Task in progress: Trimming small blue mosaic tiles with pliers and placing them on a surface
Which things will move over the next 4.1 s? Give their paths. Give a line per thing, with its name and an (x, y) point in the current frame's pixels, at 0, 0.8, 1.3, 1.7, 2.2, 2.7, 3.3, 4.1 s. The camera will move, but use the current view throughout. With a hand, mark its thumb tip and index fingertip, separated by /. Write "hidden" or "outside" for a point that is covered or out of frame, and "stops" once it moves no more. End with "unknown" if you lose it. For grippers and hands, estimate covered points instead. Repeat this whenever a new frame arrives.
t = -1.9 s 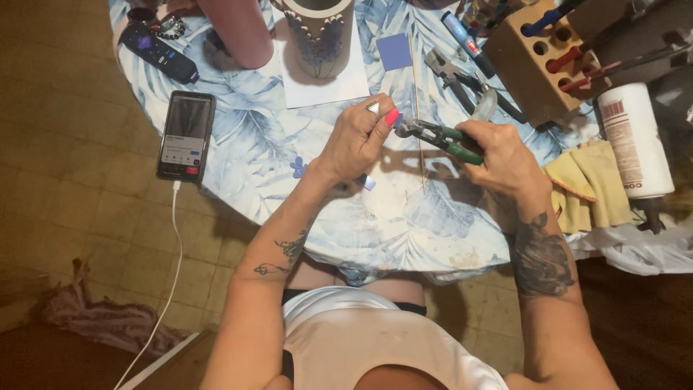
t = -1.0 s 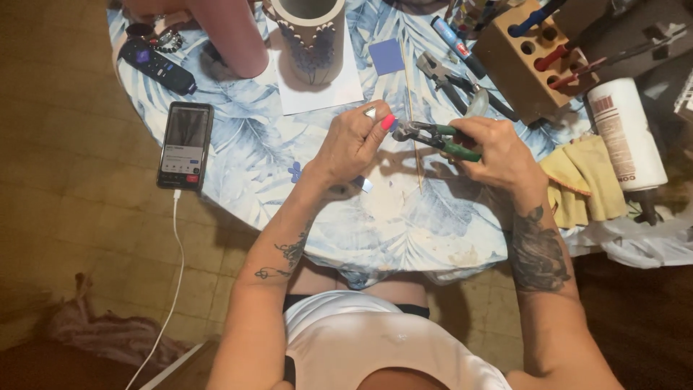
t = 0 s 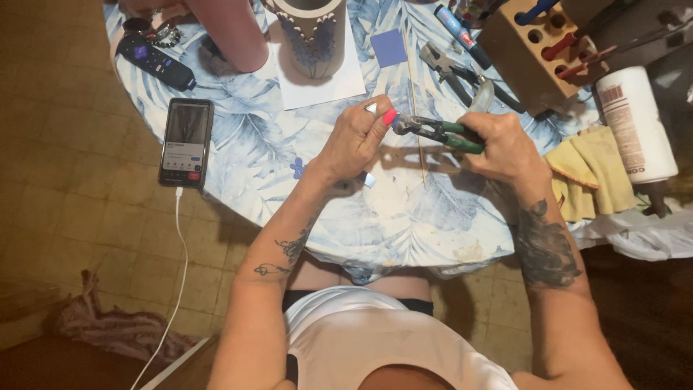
left hand: (390, 113)/(387, 129) (390, 121)/(387, 135) (392, 115)/(393, 133) (395, 120)/(393, 133) stops

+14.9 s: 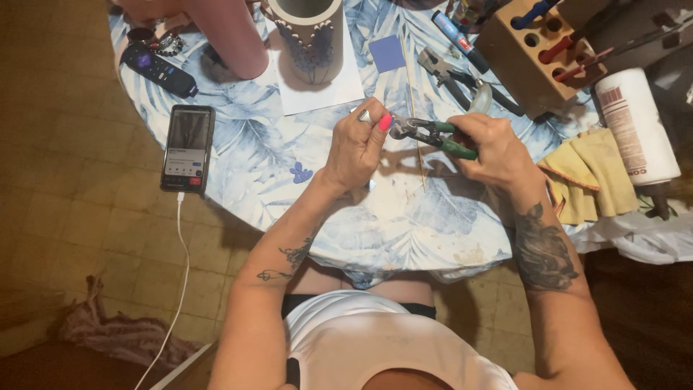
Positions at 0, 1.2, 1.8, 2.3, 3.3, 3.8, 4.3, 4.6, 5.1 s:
green-handled tile nippers: (432, 133) (435, 136) (438, 138) (436, 137) (436, 139) (438, 140) (455, 125) (468, 118) (480, 118)
small blue mosaic tile piece: (392, 121) (396, 128) (397, 131) (395, 133) (394, 136) (393, 137) (405, 135) (408, 136) (423, 147)
left hand: (386, 118)/(387, 134) (390, 123)/(387, 137) (392, 124)/(391, 138) (392, 127)/(385, 140) (391, 130)/(384, 142) (389, 131)/(384, 144) (399, 132)/(399, 145) (401, 135)/(399, 153) (422, 139)/(422, 163)
right hand: (446, 153)/(448, 126) (450, 151)/(451, 128) (453, 154)/(453, 130) (453, 156)/(451, 123) (452, 155)/(451, 129) (457, 147)/(458, 137) (425, 152)/(428, 139) (434, 148)/(439, 127) (420, 157)/(437, 130)

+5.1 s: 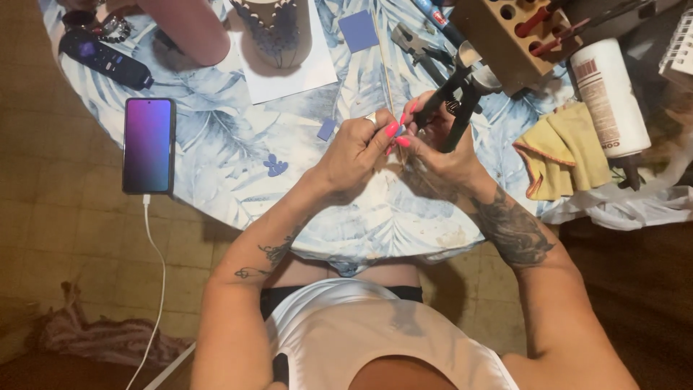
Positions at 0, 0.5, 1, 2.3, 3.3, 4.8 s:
green-handled tile nippers: (459, 95) (454, 103) (449, 108) (407, 122) (407, 130) (435, 124)
small blue mosaic tile piece: (401, 131) (401, 135) (397, 135) (355, 114) (360, 124) (402, 130)
left hand: (398, 124)/(400, 149) (400, 132)/(398, 150) (396, 127)/(395, 148) (351, 112)/(350, 131) (352, 109)/(355, 128) (395, 123)/(400, 148)
right hand: (398, 141)/(414, 110) (398, 141)/(414, 111) (398, 140)/(411, 114) (420, 145)/(421, 119) (425, 149)/(420, 124) (408, 130)/(413, 123)

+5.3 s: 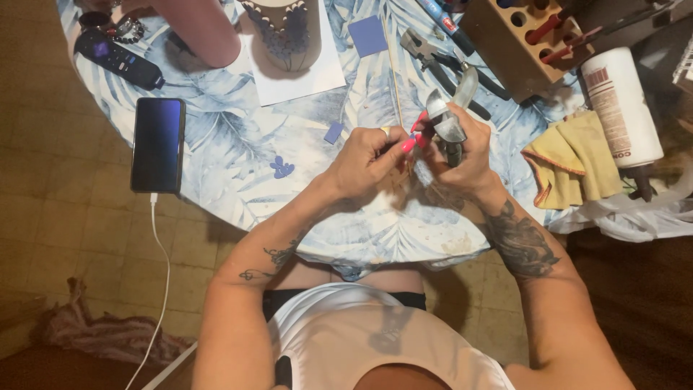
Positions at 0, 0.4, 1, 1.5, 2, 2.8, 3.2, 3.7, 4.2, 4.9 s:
green-handled tile nippers: (447, 128) (443, 130) (422, 126) (419, 131) (420, 131) stops
small blue mosaic tile piece: (415, 138) (415, 136) (365, 114) (372, 124) (374, 127) (370, 120) stops
left hand: (413, 144)/(411, 164) (412, 136)/(410, 164) (359, 112)/(355, 139) (367, 119)/(359, 137) (366, 122)/(359, 140) (362, 115)/(364, 133) stops
right hand: (420, 136)/(422, 123) (417, 135)/(422, 121) (433, 146)/(434, 121) (433, 148)/(430, 121) (437, 157)/(434, 123) (433, 144)/(430, 120) stops

